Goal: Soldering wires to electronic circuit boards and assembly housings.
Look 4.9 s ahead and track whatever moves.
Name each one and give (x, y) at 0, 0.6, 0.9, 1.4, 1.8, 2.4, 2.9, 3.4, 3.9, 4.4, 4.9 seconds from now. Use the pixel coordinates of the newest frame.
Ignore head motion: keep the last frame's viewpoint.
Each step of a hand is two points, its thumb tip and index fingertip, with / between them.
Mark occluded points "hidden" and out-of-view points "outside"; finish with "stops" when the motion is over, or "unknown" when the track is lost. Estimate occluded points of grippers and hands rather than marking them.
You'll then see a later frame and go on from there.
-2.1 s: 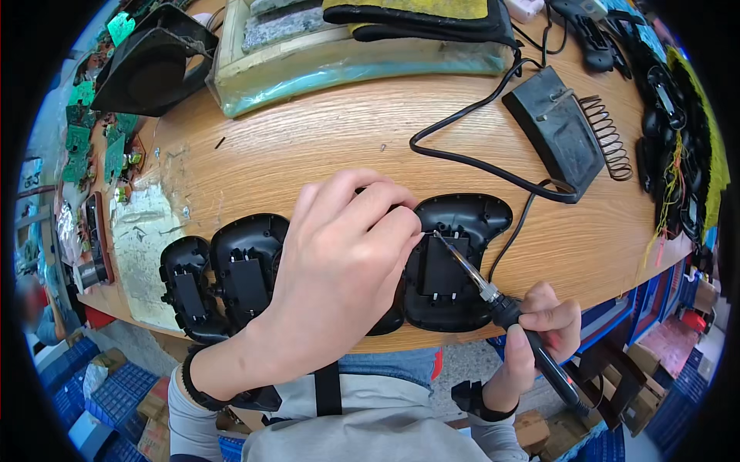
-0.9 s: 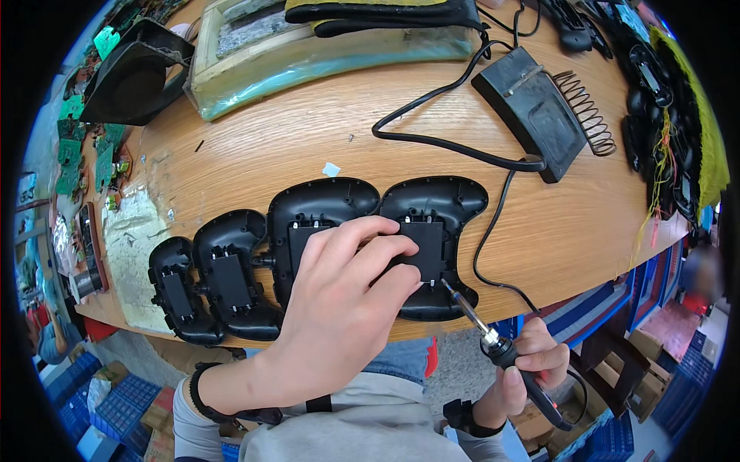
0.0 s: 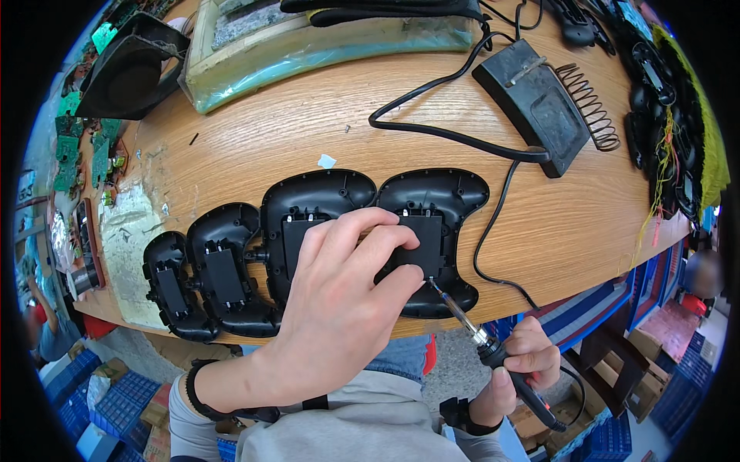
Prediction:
soldering iron with black handle: (496, 357) (508, 366) (507, 359) (574, 345) (568, 354) (600, 347) (597, 341) (555, 357) (554, 360) (484, 377) (460, 365)
short piece of solder wire: (424, 281) (303, 305) (220, 311) hidden hidden hidden hidden hidden hidden hidden hidden
orange and green circuit board with wires: hidden hidden hidden (95, 168) (95, 168) (95, 168) (95, 168) (98, 173) (70, 196) (127, 291) (124, 291)
left hand: (400, 291)/(404, 280) (288, 312)/(279, 303) (210, 327)/(199, 316) (437, 375)/(441, 366) (429, 362)/(451, 349) (76, 326)/(69, 318) unknown
right hand: (491, 368)/(513, 360) (507, 384)/(530, 373) (509, 373)/(531, 366) (585, 361)/(586, 356) (580, 371)/(584, 368) (609, 366)/(606, 360) (608, 371)/(613, 362) (565, 380)/(578, 373) (567, 384)/(581, 376) (513, 404)/(532, 391) (473, 400)/(507, 379)

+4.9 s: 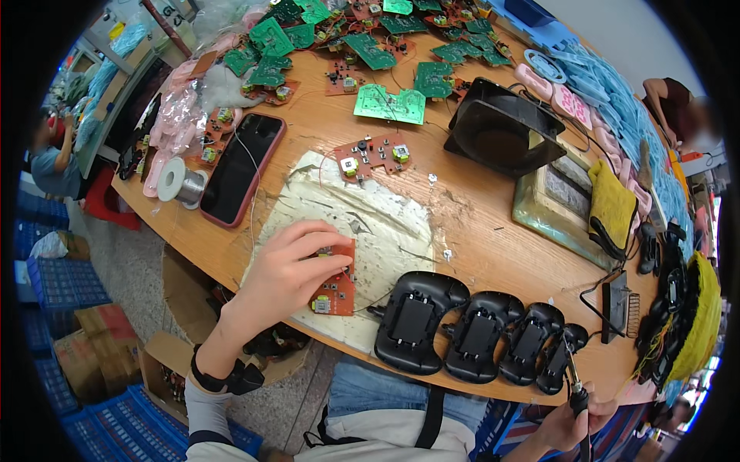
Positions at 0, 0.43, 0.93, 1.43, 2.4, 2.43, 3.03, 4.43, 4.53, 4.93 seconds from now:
soldering iron with black handle: (579, 401) (527, 398) (494, 364) (478, 358) (473, 352) (476, 354) (477, 355) (471, 353) stops
orange and green circuit board with wires: (332, 278) (338, 292) (352, 281) (356, 286) (348, 277) stops
left hand: (335, 268)/(345, 258) (353, 259)/(355, 250) (382, 311)/(386, 299) (382, 311)/(387, 300) (379, 319)/(392, 297) (380, 317)/(393, 296) (379, 303)/(391, 293) (375, 308)/(388, 295) stops
right hand: (587, 410)/(593, 406) (535, 413)/(551, 402) (502, 378)/(523, 366) (479, 372)/(502, 359) (472, 369)/(495, 354) stops

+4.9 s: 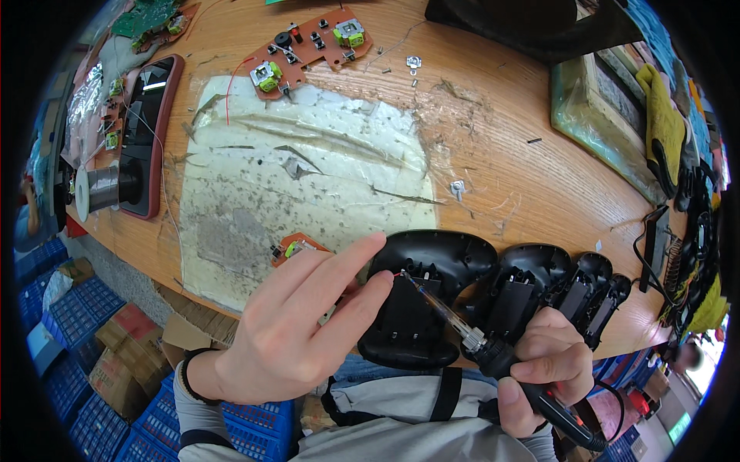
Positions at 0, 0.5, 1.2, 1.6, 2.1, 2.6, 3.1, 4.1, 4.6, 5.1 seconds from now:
soldering iron with black handle: (498, 360) (500, 360) (494, 357) (493, 360) (513, 384) (523, 391) (521, 406) (527, 405) (515, 405) (508, 402)
orange and green circuit board with wires: (298, 252) (298, 252) (298, 252) (298, 252) (298, 252) (298, 252) (296, 279) (320, 271) stops
left hand: (344, 295)/(372, 275) (346, 291)/(371, 272) (344, 296)/(370, 271) (341, 304)/(369, 273) (341, 297)/(371, 271) (344, 298)/(370, 271) (334, 345)/(338, 327) (353, 356)/(371, 339) (366, 350)/(384, 335) (363, 350)/(381, 337)
right hand: (495, 386)/(528, 367) (497, 388)/(532, 369) (494, 383)/(528, 364) (492, 388)/(526, 372) (504, 412)/(544, 394) (516, 413)/(548, 397) (519, 429)/(552, 407) (518, 431)/(550, 409) (512, 429)/(541, 410) (503, 427)/(528, 410)

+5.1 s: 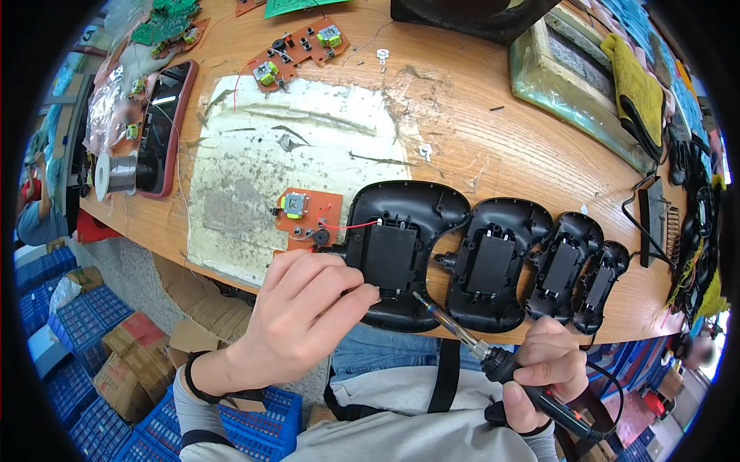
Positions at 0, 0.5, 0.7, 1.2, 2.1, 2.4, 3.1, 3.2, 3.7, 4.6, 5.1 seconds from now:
soldering iron with black handle: (501, 366) (499, 362) (498, 361) (484, 364) (479, 363) (478, 360) (472, 368) (474, 369) (481, 371) (582, 358) (584, 346)
right hand: (498, 394)/(524, 374) (495, 380)/(523, 368) (496, 379)/(523, 367) (485, 379)/(503, 370) (481, 379)/(496, 373) (478, 378)/(494, 371) (475, 380)/(484, 382) unknown

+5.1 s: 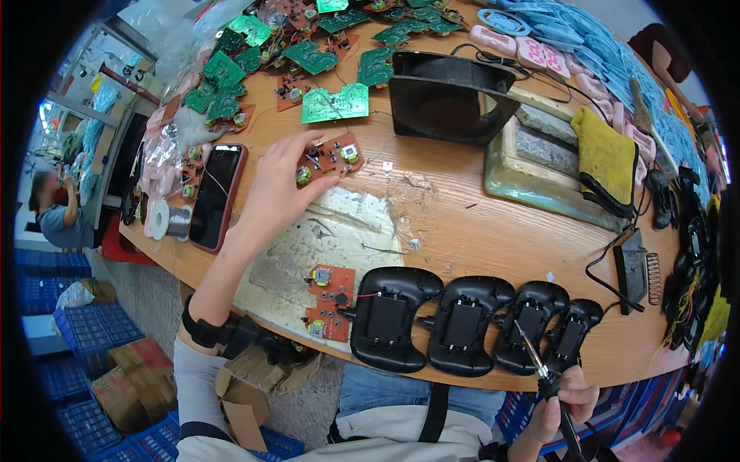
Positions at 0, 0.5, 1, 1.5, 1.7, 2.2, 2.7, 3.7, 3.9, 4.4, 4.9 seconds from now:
soldering iron with black handle: (549, 387) (556, 386) (555, 387) (551, 386) (555, 386) (546, 379) (530, 371) (510, 356) (510, 355) (523, 364) (527, 369)
orange and green circuit board with wires: (327, 161) (379, 327) (398, 341) (398, 341) (398, 341) (409, 358) hidden hidden hidden hidden hidden
left hand: (331, 184)/(316, 134) (352, 327)/(403, 296) (372, 290)/(395, 271) (406, 306)/(401, 290) (420, 303)/(417, 294) (431, 310)/(443, 292) (419, 334)/(449, 306) stops
right hand: (555, 400)/(567, 396) (562, 398)/(572, 393) (559, 401)/(570, 397) (555, 401)/(567, 395) (561, 401)/(572, 394) (547, 393)/(569, 381) (524, 385)/(548, 370) (508, 367)/(523, 359) (508, 367)/(523, 359) (517, 378)/(538, 368) (521, 383)/(542, 372)

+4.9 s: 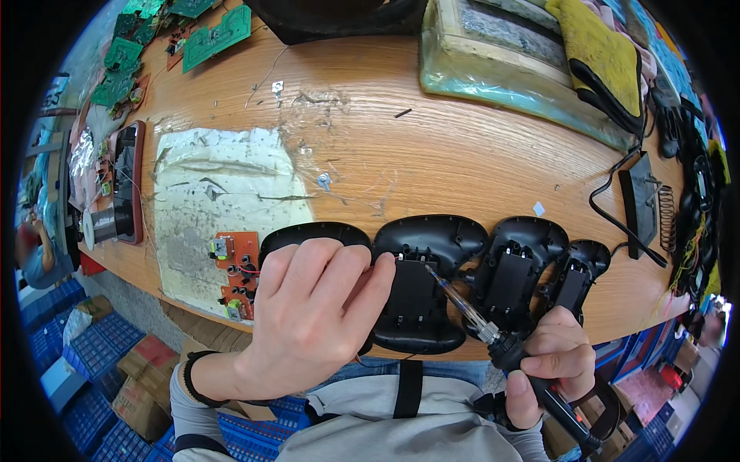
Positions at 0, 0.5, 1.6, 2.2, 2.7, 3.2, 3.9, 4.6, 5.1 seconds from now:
soldering iron with black handle: (509, 353) (520, 365) (497, 380) (490, 383) (492, 384) (487, 381) (484, 383) (493, 384) (500, 385)
left hand: (354, 305)/(384, 260) (385, 370)/(394, 344) (374, 339)/(395, 325) (374, 336)/(397, 321) (373, 340)/(399, 321) (373, 338)/(397, 322) (375, 339)/(402, 320) stops
right hand: (500, 373)/(531, 361) (515, 380)/(547, 368) (492, 393)/(517, 386) (488, 395)/(507, 390) (488, 398)/(506, 391) (483, 393)/(500, 389) (481, 395)/(498, 391) unknown

